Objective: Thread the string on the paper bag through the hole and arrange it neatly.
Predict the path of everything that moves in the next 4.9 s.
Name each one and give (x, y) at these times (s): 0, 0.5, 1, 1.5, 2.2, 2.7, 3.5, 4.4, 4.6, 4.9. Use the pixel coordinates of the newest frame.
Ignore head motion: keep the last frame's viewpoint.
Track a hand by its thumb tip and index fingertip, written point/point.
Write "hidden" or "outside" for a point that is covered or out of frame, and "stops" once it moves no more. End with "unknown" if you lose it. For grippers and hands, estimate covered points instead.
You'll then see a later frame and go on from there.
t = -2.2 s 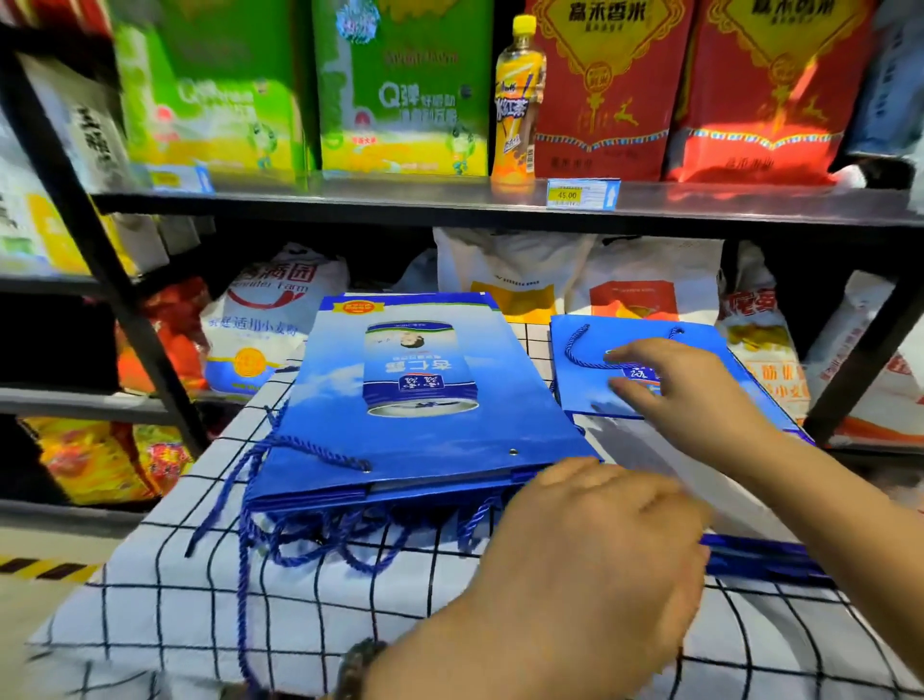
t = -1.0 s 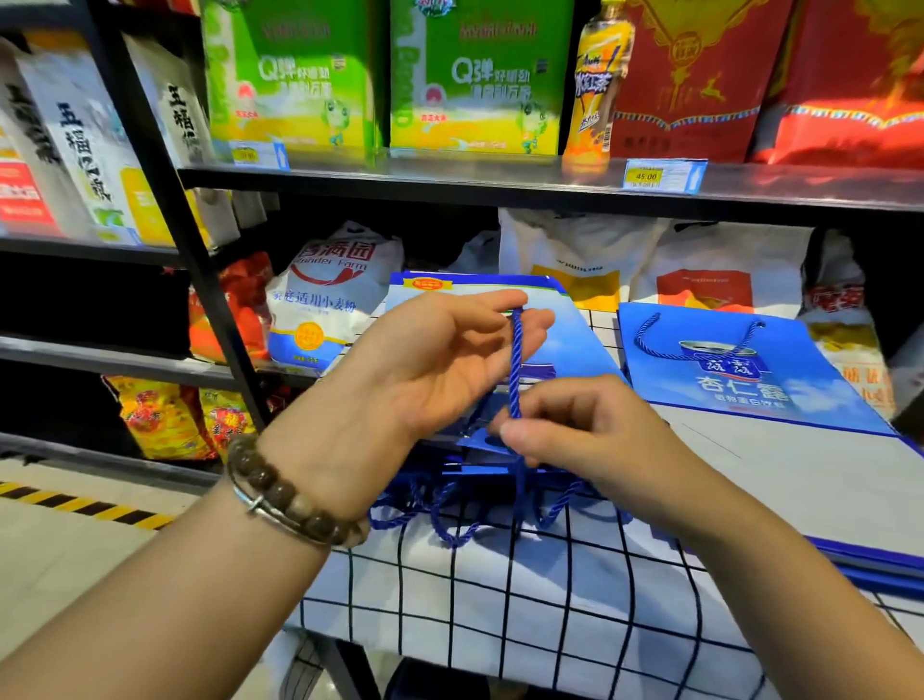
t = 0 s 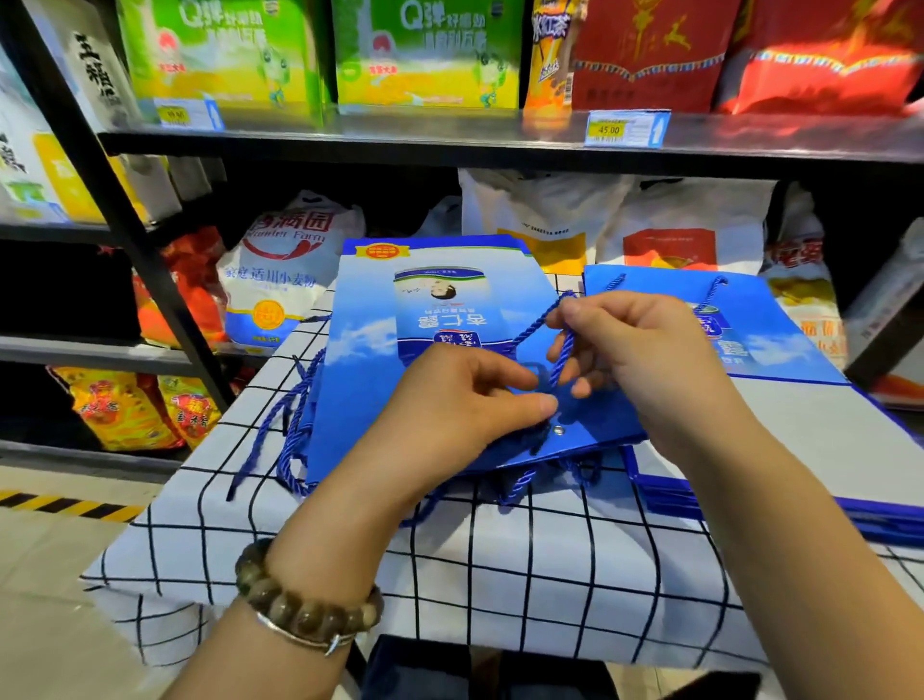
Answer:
blue paper bag with rope handles: (455, 343) (457, 342) (464, 342) (460, 354) (453, 344) (451, 333) (451, 325) (462, 302) (504, 215) (419, 175)
left hand: (559, 399)/(550, 402) (553, 387)/(540, 346) (568, 386)/(558, 363) (600, 460)/(582, 426) (517, 418)/(554, 417) (534, 410)/(510, 432) (565, 447)/(514, 440) (565, 319)/(509, 354) (519, 209)/(473, 284) (386, 169)/(414, 195)
right hand: (558, 303)/(544, 326) (539, 414)/(526, 400) (569, 398)/(560, 397) (582, 413)/(581, 423) (556, 391)/(534, 393) (552, 392)/(525, 402) (562, 388)/(532, 386) (613, 314)/(624, 304) (469, 382)/(486, 301) (504, 342)/(513, 281)

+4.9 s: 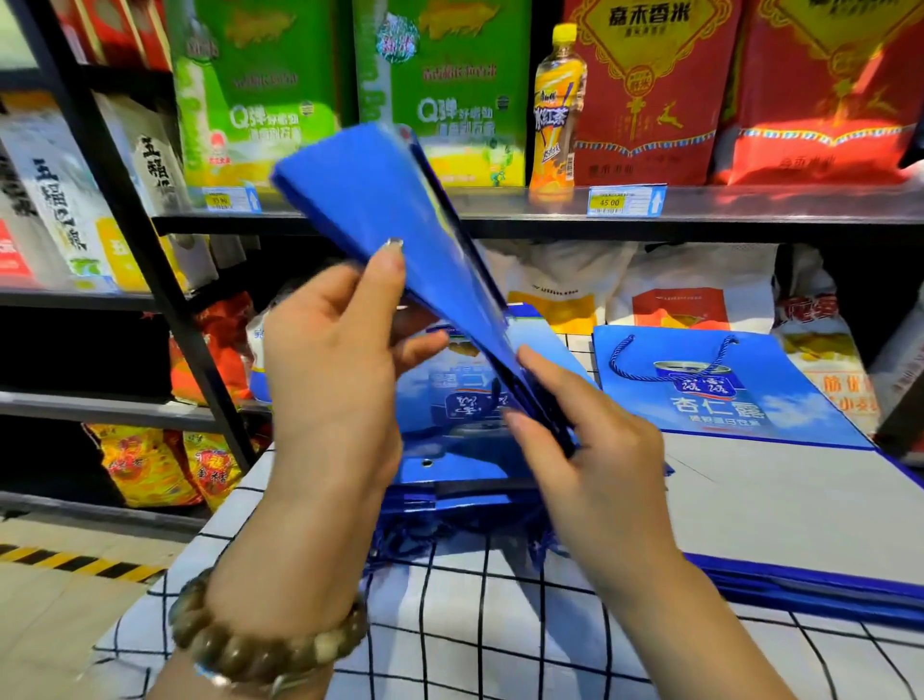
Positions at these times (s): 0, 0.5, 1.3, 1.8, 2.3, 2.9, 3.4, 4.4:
blue paper bag with rope handles: (426, 267) (454, 387) (459, 385) (450, 392) (451, 386) (455, 382) (459, 385) (448, 393)
left hand: (396, 267)/(419, 290) (483, 508)/(502, 528) (594, 454)/(543, 501) (526, 353)/(547, 368) (515, 404)/(530, 422) (393, 386)/(388, 371) (385, 387)/(380, 369) (366, 478)/(374, 440)
right hand: (507, 416)/(515, 356) (534, 496)/(585, 490) (566, 398)/(570, 391) (516, 520)/(514, 522) (539, 375)/(534, 386) (392, 440)/(391, 443) (399, 403)/(387, 395) (384, 429)/(354, 393)

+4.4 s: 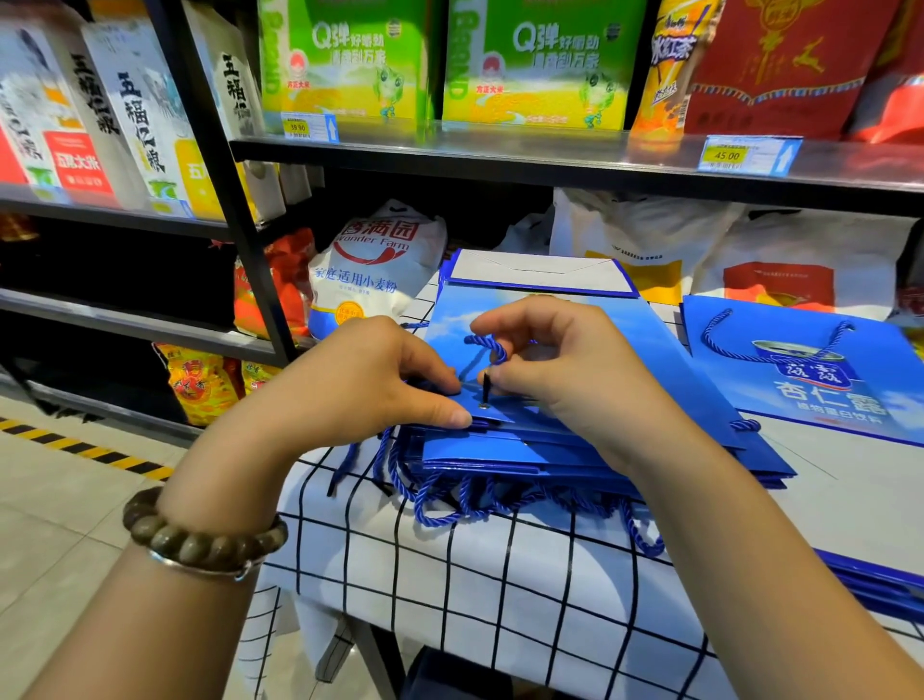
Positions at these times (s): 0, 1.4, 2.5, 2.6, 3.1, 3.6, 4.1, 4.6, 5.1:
blue paper bag with rope handles: (556, 346) (559, 339) (555, 346) (558, 347) (576, 343) (600, 347) outside outside (891, 416)
left hand: (474, 424)/(471, 387) (501, 363)/(490, 378) (488, 368)/(475, 395) (440, 333)/(424, 377) (469, 353)/(412, 385) (506, 342)/(463, 345) (813, 394)/(744, 387) (797, 450)/(755, 433) (911, 533)/(859, 461)
right hand: (488, 377)/(469, 334) (513, 386)/(477, 353) (632, 311)/(633, 318) (679, 326)/(691, 337) (700, 383)/(715, 403) (712, 376)/(733, 404) outside outside (887, 496)/(885, 439)

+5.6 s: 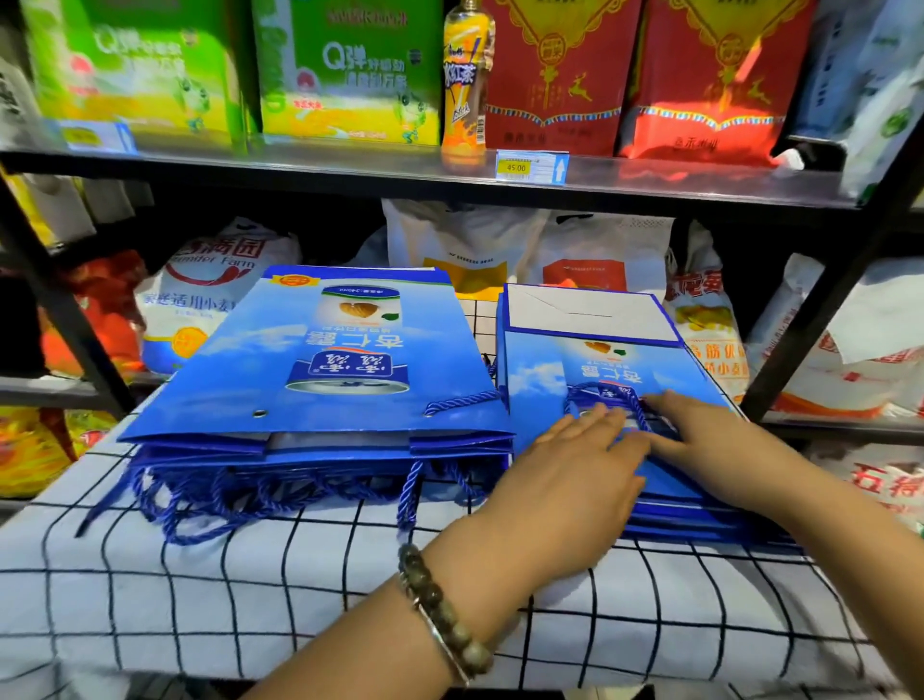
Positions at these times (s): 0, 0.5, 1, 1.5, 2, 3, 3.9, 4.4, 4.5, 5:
blue paper bag with rope handles: (346, 354) (346, 354) (350, 344) (389, 338) (395, 348) (386, 358) (352, 350) (362, 349) (362, 349) (368, 339)
left hand: (641, 470)/(648, 428) (388, 339)/(410, 355) (378, 392)/(403, 366) (380, 307)/(392, 298) (418, 327)/(424, 315) (380, 281)/(384, 293) (314, 418)/(312, 412) unknown
right hand: (624, 426)/(632, 383) (500, 384)/(489, 385) (476, 298)/(480, 280) (433, 229)/(416, 218) (449, 259)/(438, 246) (382, 352)/(388, 352) (320, 385)/(319, 379) (335, 388)/(335, 383) (334, 388)/(333, 386) (351, 377)/(317, 375)

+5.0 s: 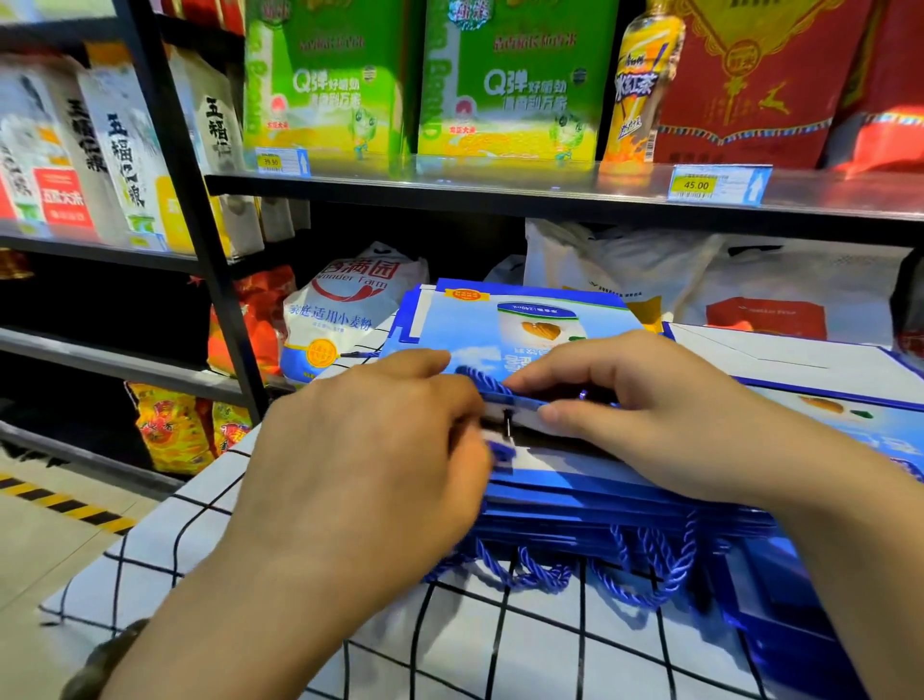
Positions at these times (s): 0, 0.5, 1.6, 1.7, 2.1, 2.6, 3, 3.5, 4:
blue paper bag with rope handles: (541, 364) (546, 360) (563, 361) (563, 361) (556, 352) (574, 207) (552, 349) (547, 358) (536, 360)
left hand: (481, 425)/(465, 454) (495, 419)/(490, 433) (521, 354)/(500, 323) (522, 348)/(507, 334) (433, 343)/(449, 322) (635, 403)/(548, 254) (523, 414)/(563, 349) (517, 408)/(561, 364) (515, 417)/(550, 367)
right hand: (523, 408)/(484, 401) (514, 395)/(476, 380) (485, 451)/(497, 426) (459, 471)/(473, 417) (477, 406)/(489, 404) (668, 166)/(668, 165) (726, 330)/(698, 347) (461, 532)/(502, 493) (584, 518)/(595, 530)

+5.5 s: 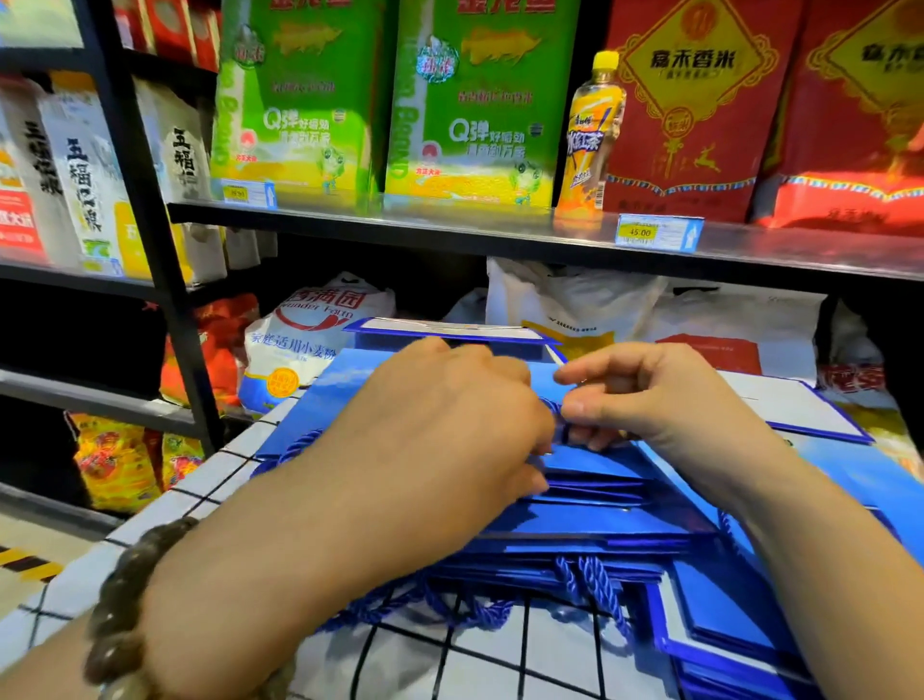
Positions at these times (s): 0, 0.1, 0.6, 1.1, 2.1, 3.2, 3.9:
blue paper bag with rope handles: (462, 397) (464, 398) (463, 389) (459, 387) (453, 382) (455, 401) (605, 355)
left hand: (573, 459)/(563, 430) (564, 461)/(539, 435) (515, 441)/(496, 460) (519, 445)/(504, 462) (454, 489)/(459, 480) (432, 365)/(394, 388) (475, 318)/(411, 364)
right hand: (555, 415)/(551, 392) (555, 412)/(555, 387) (536, 408)/(559, 393) (525, 424)/(545, 416) (525, 419)/(486, 422) (541, 401)/(583, 435) (751, 380)/(794, 419)

